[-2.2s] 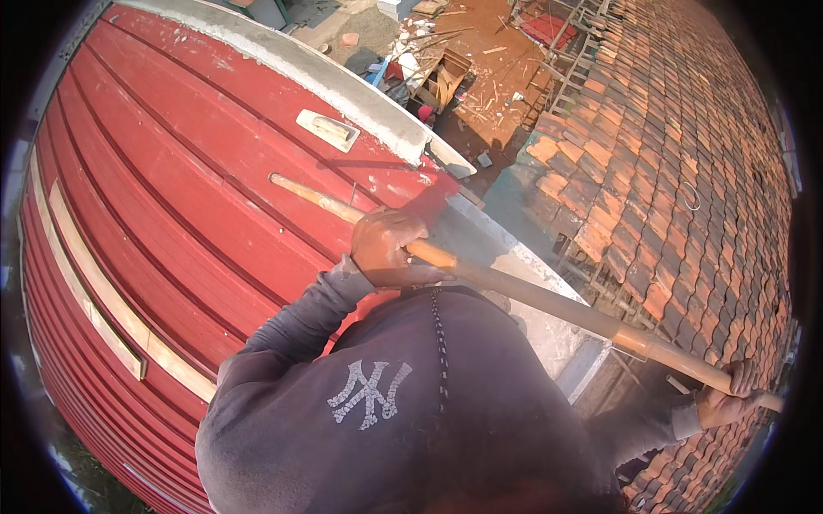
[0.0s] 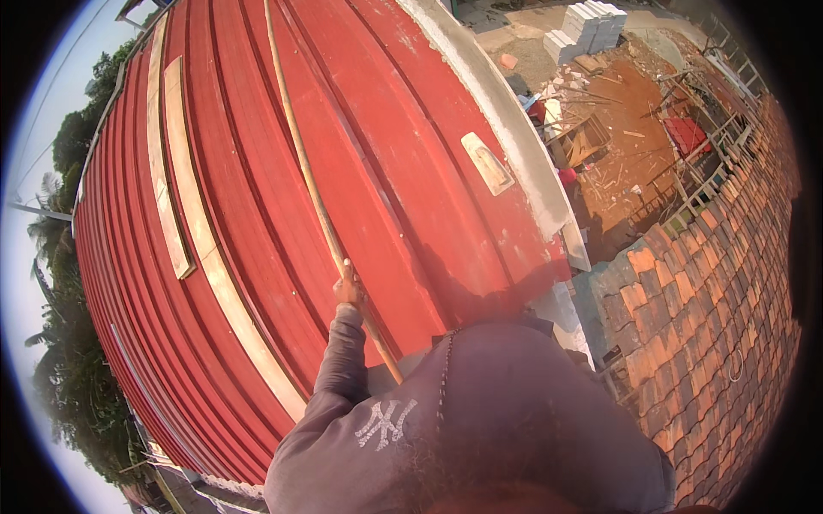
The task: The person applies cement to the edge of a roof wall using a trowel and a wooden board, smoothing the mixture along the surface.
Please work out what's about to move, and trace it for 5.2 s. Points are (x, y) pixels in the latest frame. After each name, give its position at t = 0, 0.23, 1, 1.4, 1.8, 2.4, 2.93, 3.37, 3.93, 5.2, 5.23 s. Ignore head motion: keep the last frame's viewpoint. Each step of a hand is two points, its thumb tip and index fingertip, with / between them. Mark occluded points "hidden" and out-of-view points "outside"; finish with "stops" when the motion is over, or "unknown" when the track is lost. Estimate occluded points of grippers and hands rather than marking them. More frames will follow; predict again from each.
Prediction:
long wooden pole: (312, 186) (327, 195) (380, 181) (390, 186) stops
cream plastering float trowel: (487, 163) (487, 163) (487, 163) (487, 163) (484, 168) (621, 330) (565, 411) (510, 466) (464, 459) (531, 442) (533, 441)
left hand: (349, 259)/(357, 277) (349, 261)/(357, 273) (375, 266)/(377, 273) (402, 301)/(388, 300) (430, 384)/(426, 391) (403, 305)/(406, 304) (431, 326)/(432, 319) (475, 288)/(467, 285) (552, 287)/(546, 284) (471, 303)/(468, 300) (462, 304)/(460, 299)
right hand: (570, 357)/(570, 354) (570, 323)/(567, 324) (520, 236)/(521, 237) (490, 181)/(499, 167) (498, 187)/(505, 177) (611, 345)/(613, 343) (536, 472)/(538, 472) (511, 469)/(503, 468) (460, 458)/(463, 451) (527, 443)/(528, 434) (529, 442)/(530, 433)

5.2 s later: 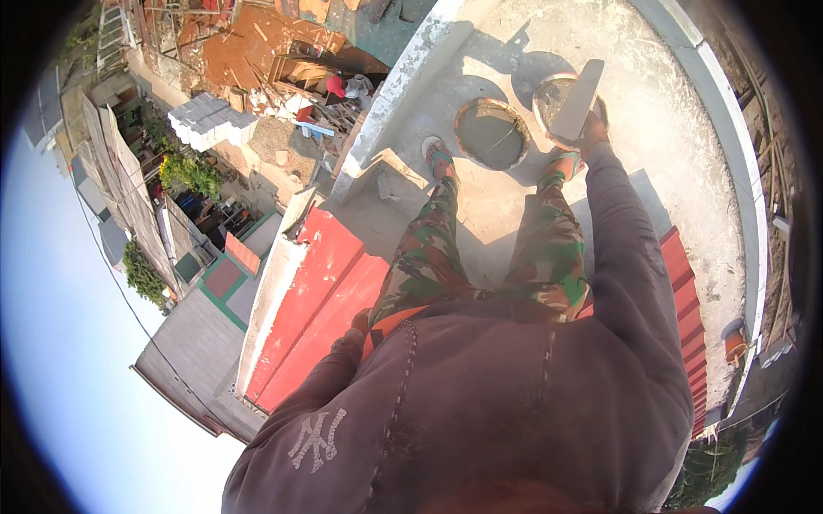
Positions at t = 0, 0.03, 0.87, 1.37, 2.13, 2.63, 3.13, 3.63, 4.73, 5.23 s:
cream plastering float trowel: (577, 100) (575, 94) (714, 262) (689, 356) (654, 369) (670, 410) (677, 433) (681, 448) (709, 465) (716, 445)
bucket of wet cement: (563, 108) (563, 108) (714, 272) (703, 343) (684, 344) (692, 371) (696, 414) (695, 436) (715, 456) (720, 437)
left hand: (376, 312)/(380, 307) (380, 318)/(382, 313) (419, 159)/(421, 156) (637, 15)/(620, 16) unknown
right hand: (581, 107)/(567, 106) (579, 102)/(564, 102) (702, 261)/(696, 245) (681, 357)/(685, 345) (650, 368)/(656, 358) (664, 394)/(669, 385) (673, 435)/(677, 429) (678, 449)/(681, 447) (706, 465)/(709, 464) (715, 445)/(716, 442)

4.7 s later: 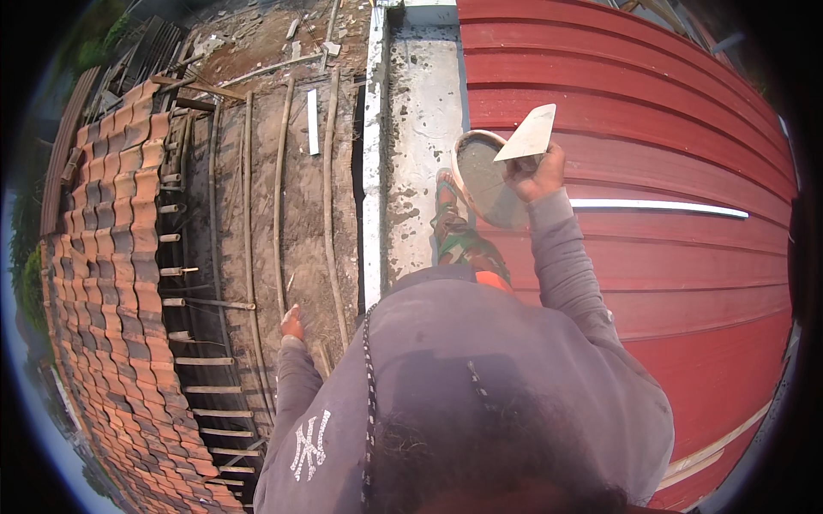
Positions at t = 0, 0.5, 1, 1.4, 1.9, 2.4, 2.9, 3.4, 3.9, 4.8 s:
cream plastering float trowel: (527, 135) (463, 45) (450, 25) (450, 23) (450, 27) (419, 54) (406, 60) (399, 59) (399, 60) (398, 76)
bucket of wet cement: (492, 179) (451, 73) (443, 50) (442, 39) stops
left hand: (294, 306)/(297, 305) (388, 288)/(393, 293) (390, 123)/(390, 131) (445, 84)/(442, 89) (460, 69)/(460, 73) (421, 110)/(414, 111) (399, 129)/(391, 128) (390, 156)/(381, 163) (392, 159)/(382, 155) (391, 157)/(382, 153)
right hand: (541, 141)/(526, 134) (470, 44)/(463, 46) (453, 24)/(451, 29) (453, 22)/(449, 25) (449, 29)/(451, 34) (420, 58)/(420, 59) (406, 60)/(406, 60) (400, 57)/(400, 55) (400, 55)/(400, 57) (398, 76)/(398, 77)

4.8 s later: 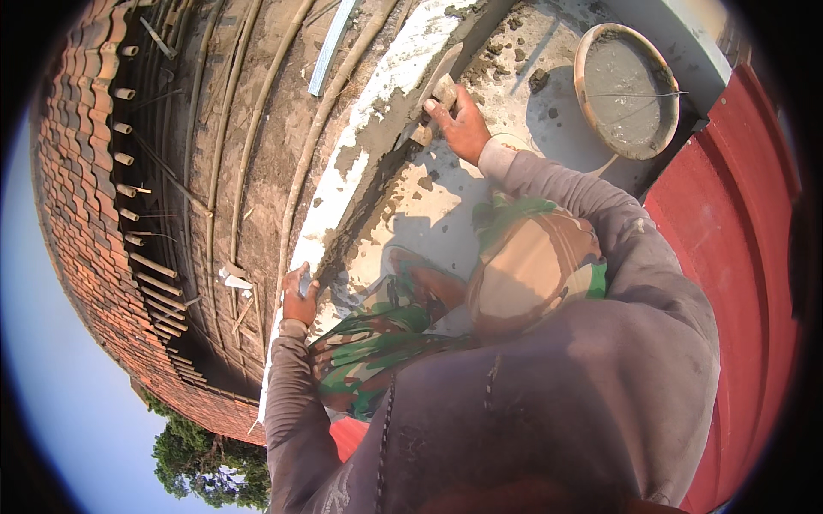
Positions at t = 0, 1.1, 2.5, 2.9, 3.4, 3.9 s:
cream plastering float trowel: (433, 95) (485, 11) outside outside outside outside
right hand: (428, 104)/(437, 92) (490, 6)/(500, 7) outside outside outside outside

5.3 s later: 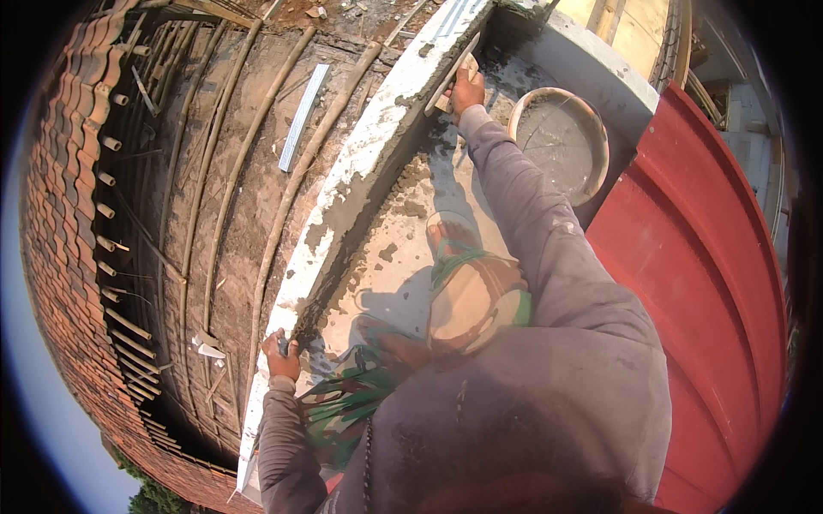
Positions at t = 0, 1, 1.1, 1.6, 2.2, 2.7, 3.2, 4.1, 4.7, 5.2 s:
cream plastering float trowel: (454, 75) (433, 114) (432, 114) (441, 104) (433, 118) (436, 114) (421, 135) (377, 218) (385, 192) (370, 209)
right hand: (462, 65)/(459, 69) (440, 103)/(437, 107) (441, 103)/(438, 107) (449, 93)/(443, 99) (441, 106)/(439, 113) (441, 108)/(443, 111) (426, 129)/(426, 132) (381, 211)/(381, 212) (391, 185)/(391, 186) (371, 214)/(374, 203)

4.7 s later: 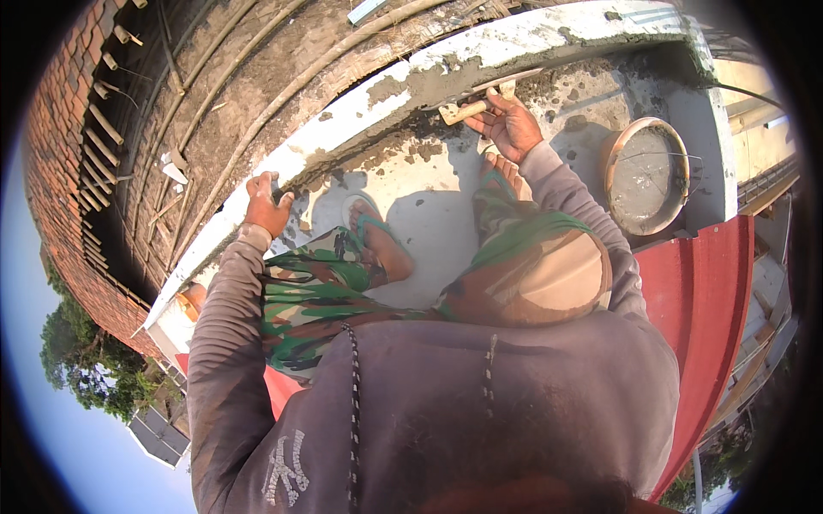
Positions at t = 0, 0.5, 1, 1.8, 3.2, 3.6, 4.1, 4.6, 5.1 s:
cream plastering float trowel: (478, 95) (460, 100) (461, 96) (378, 137) (363, 119) (460, 66) (479, 56) (653, 42) (482, 54)
left hand: (289, 195)/(276, 174) (290, 190)/(277, 170) (290, 182)/(287, 163) (290, 182)/(288, 162) (286, 179)/(284, 161) (286, 179)/(286, 162) (288, 178)/(283, 160) (293, 184)/(286, 165) (283, 184)/(283, 164)
right hand: (490, 93)/(486, 94) (460, 105)/(467, 97) (447, 104)/(461, 92) (371, 153)/(386, 137) (363, 130)/(387, 113) (457, 67)/(488, 62) (478, 64)/(510, 56) (646, 44)/(669, 47) (491, 66)/(507, 44)

